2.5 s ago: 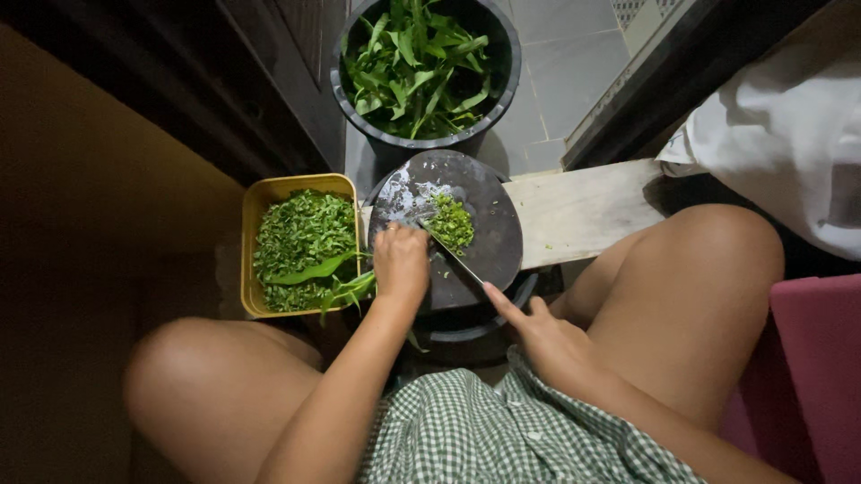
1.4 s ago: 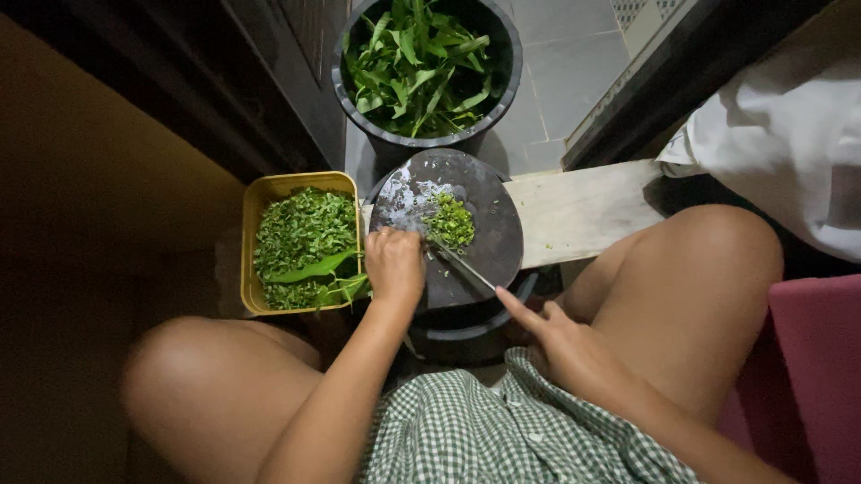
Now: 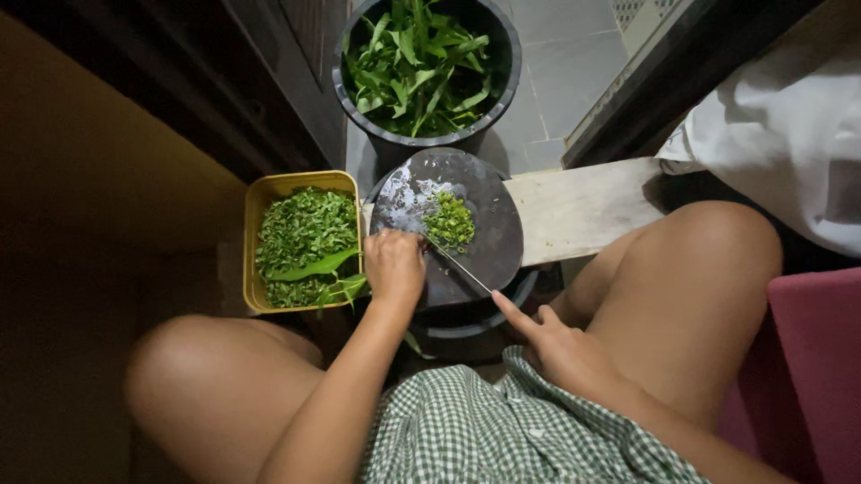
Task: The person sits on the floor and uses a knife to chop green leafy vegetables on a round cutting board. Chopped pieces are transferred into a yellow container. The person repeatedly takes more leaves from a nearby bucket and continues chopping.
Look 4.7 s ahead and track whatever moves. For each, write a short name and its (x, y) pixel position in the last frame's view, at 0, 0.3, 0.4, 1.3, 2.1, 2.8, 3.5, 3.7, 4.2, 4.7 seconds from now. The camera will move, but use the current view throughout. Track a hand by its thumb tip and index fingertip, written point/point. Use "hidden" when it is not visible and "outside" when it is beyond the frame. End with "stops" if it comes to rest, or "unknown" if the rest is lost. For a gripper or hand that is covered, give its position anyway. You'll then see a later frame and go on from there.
kitchen knife: (470, 274) (453, 263) (463, 257) (468, 264) (459, 268) (457, 266) (460, 269) (442, 249) (465, 269) (456, 260)
right hand: (533, 352)/(498, 291) (514, 337)/(479, 279) (514, 331)/(485, 272) (509, 320)/(492, 263) (524, 347)/(486, 284) (524, 346)/(482, 283) (523, 345)/(485, 282) (502, 318)/(463, 265) (531, 351)/(493, 288) (523, 335)/(482, 276)

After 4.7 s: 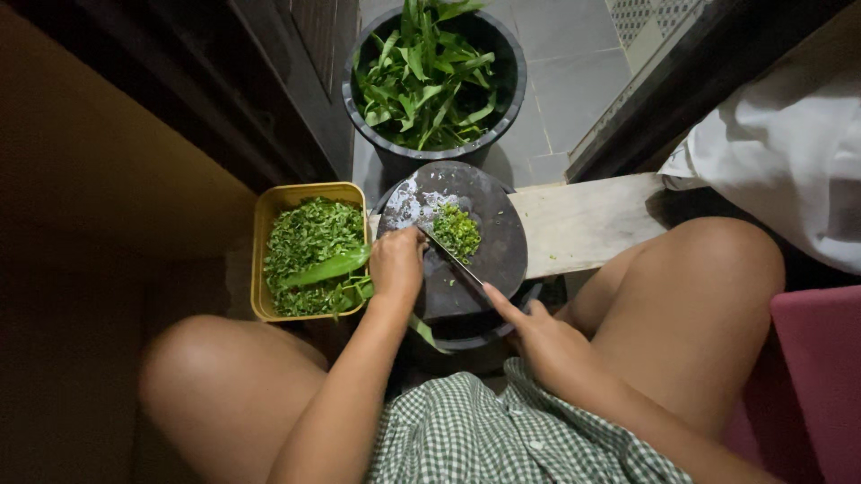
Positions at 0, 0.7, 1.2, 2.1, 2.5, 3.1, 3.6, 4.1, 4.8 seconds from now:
kitchen knife: (463, 269) (450, 264) (473, 278) (476, 277) (453, 266) (474, 272) (458, 264) (477, 273) (484, 286)
left hand: (422, 242)/(419, 241) (419, 244)/(417, 242) (433, 256)/(418, 246) (418, 245)/(419, 241) stops
right hand: (529, 345)/(488, 285) (518, 339)/(474, 278) (539, 355)/(503, 295) (534, 352)/(504, 294) (519, 340)/(476, 287) (533, 351)/(504, 292) (521, 336)/(484, 281) (545, 352)/(506, 290) (551, 365)/(513, 302)

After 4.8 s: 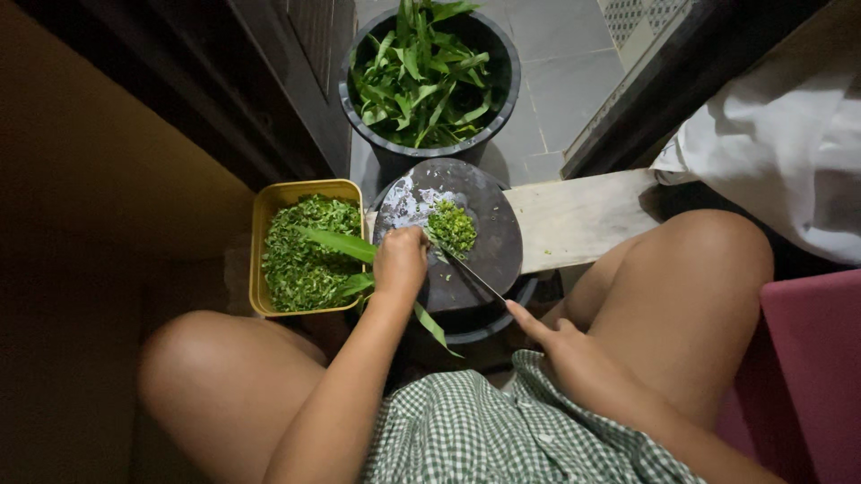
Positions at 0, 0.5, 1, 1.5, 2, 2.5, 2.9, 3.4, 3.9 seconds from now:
kitchen knife: (482, 282) (455, 264) (474, 272) (462, 271) (460, 270) (476, 282) (451, 268) (478, 277) (479, 263)
right hand: (549, 360)/(511, 298) (525, 333)/(479, 276) (548, 352)/(504, 291) (541, 340)/(489, 286) (531, 343)/(482, 282) (543, 357)/(505, 294) (519, 332)/(473, 275) (537, 344)/(508, 285) (534, 336)/(506, 281)

